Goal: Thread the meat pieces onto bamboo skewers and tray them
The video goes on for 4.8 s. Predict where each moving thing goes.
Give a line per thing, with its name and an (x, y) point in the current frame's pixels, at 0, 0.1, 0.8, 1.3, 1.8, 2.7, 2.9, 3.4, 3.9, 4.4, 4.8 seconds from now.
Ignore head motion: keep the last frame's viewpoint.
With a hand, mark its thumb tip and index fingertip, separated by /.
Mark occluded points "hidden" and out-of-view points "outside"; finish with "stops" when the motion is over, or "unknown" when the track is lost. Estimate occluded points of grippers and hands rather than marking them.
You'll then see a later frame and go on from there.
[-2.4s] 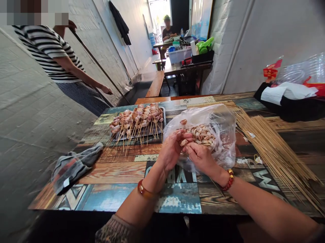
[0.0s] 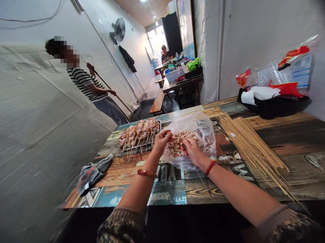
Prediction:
bamboo skewer: (196, 169) (196, 168) (188, 166) (190, 166) (199, 160) (193, 171) (194, 170) (194, 168) (195, 169) (190, 166) (194, 168)
pale garlic clove: (170, 134) (170, 138) (169, 147) (172, 149) (173, 145) (174, 147) stops
left hand: (173, 134)/(172, 133) (172, 137)/(171, 135) (170, 143)/(173, 145) (172, 143)/(175, 144) (172, 144)/(176, 142) (175, 146)/(181, 144) (177, 149)/(179, 145) (176, 147)/(175, 146) (176, 148)/(175, 150) (174, 150)/(173, 151) (174, 145)/(175, 147)
right hand: (181, 140)/(182, 144) (181, 140)/(182, 145) (171, 152)/(173, 148) (173, 150)/(174, 148) (184, 141)/(183, 135) (177, 150)/(175, 149) (176, 148)/(176, 147) (175, 148)/(175, 148) (175, 150)/(177, 152) (172, 150)/(175, 153) (179, 140)/(182, 148)

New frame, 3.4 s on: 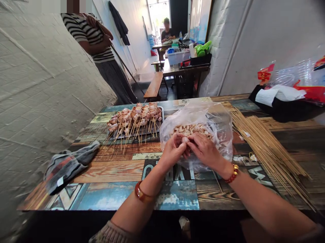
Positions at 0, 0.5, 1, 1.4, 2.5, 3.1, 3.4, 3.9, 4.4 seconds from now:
bamboo skewer: (212, 169) (212, 170) (207, 167) (211, 169) (212, 168) (208, 167) (207, 162) stops
pale garlic clove: (185, 140) (186, 143) (184, 144) (186, 142) (188, 143) (181, 137) (179, 136) (175, 135) (176, 138)
left hand: (191, 142)/(187, 140) (191, 143)/(186, 145) (187, 145)/(184, 146) (188, 140)/(187, 141) (194, 145)/(192, 139) (184, 136)/(184, 134) (183, 137)/(181, 134) (176, 133)/(177, 136) (180, 137)/(175, 135)
right hand: (188, 143)/(186, 143) (187, 145)/(187, 148) (185, 145)/(185, 149) (194, 134)/(195, 143) (190, 138)/(190, 147) (195, 141)/(202, 143) (197, 137)/(198, 139) (190, 145)/(190, 152) (190, 143)/(193, 151)

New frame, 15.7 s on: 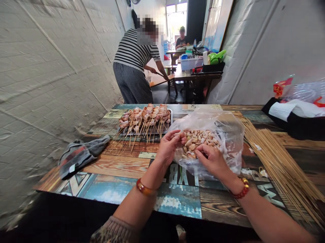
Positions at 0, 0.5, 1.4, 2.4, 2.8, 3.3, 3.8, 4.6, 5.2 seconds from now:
bamboo skewer: (212, 171) (212, 170) (212, 171) (212, 171) (214, 170) (207, 174) stops
pale garlic clove: (182, 134) (183, 135) (183, 135) (186, 136) (191, 137) (189, 143) (192, 142) (190, 146) (191, 145)
left hand: (182, 136)/(180, 133) (186, 136)/(183, 135) (186, 137)/(181, 137) (188, 139)/(186, 139) (190, 138)/(191, 138) (191, 141)/(195, 141) (194, 140)/(198, 143) (188, 136)/(192, 138) (190, 138)/(193, 137)

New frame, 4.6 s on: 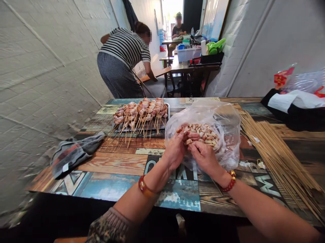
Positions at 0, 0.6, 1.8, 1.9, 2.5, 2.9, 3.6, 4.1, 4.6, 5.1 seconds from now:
bamboo skewer: (205, 170) (205, 169) (205, 170) (205, 169) (205, 169) (204, 167) (202, 168) (207, 171) (208, 168) (223, 161)
left hand: (186, 131)/(189, 133) (187, 133)/(191, 132) (179, 127)/(189, 130) (185, 130)/(191, 131) (192, 135)/(197, 138) (193, 136)/(197, 138) (190, 135)/(194, 137) (185, 129)/(187, 132) (185, 130)/(188, 132) (172, 125)/(176, 126)
right hand: (190, 145)/(189, 152) (190, 143)/(190, 152) (190, 143)/(187, 151) (191, 142)/(189, 151) (191, 142)/(190, 151) (192, 142)/(192, 151) (190, 145)/(187, 151) (189, 143)/(186, 152) (191, 144)/(188, 145) (216, 125)/(210, 125)

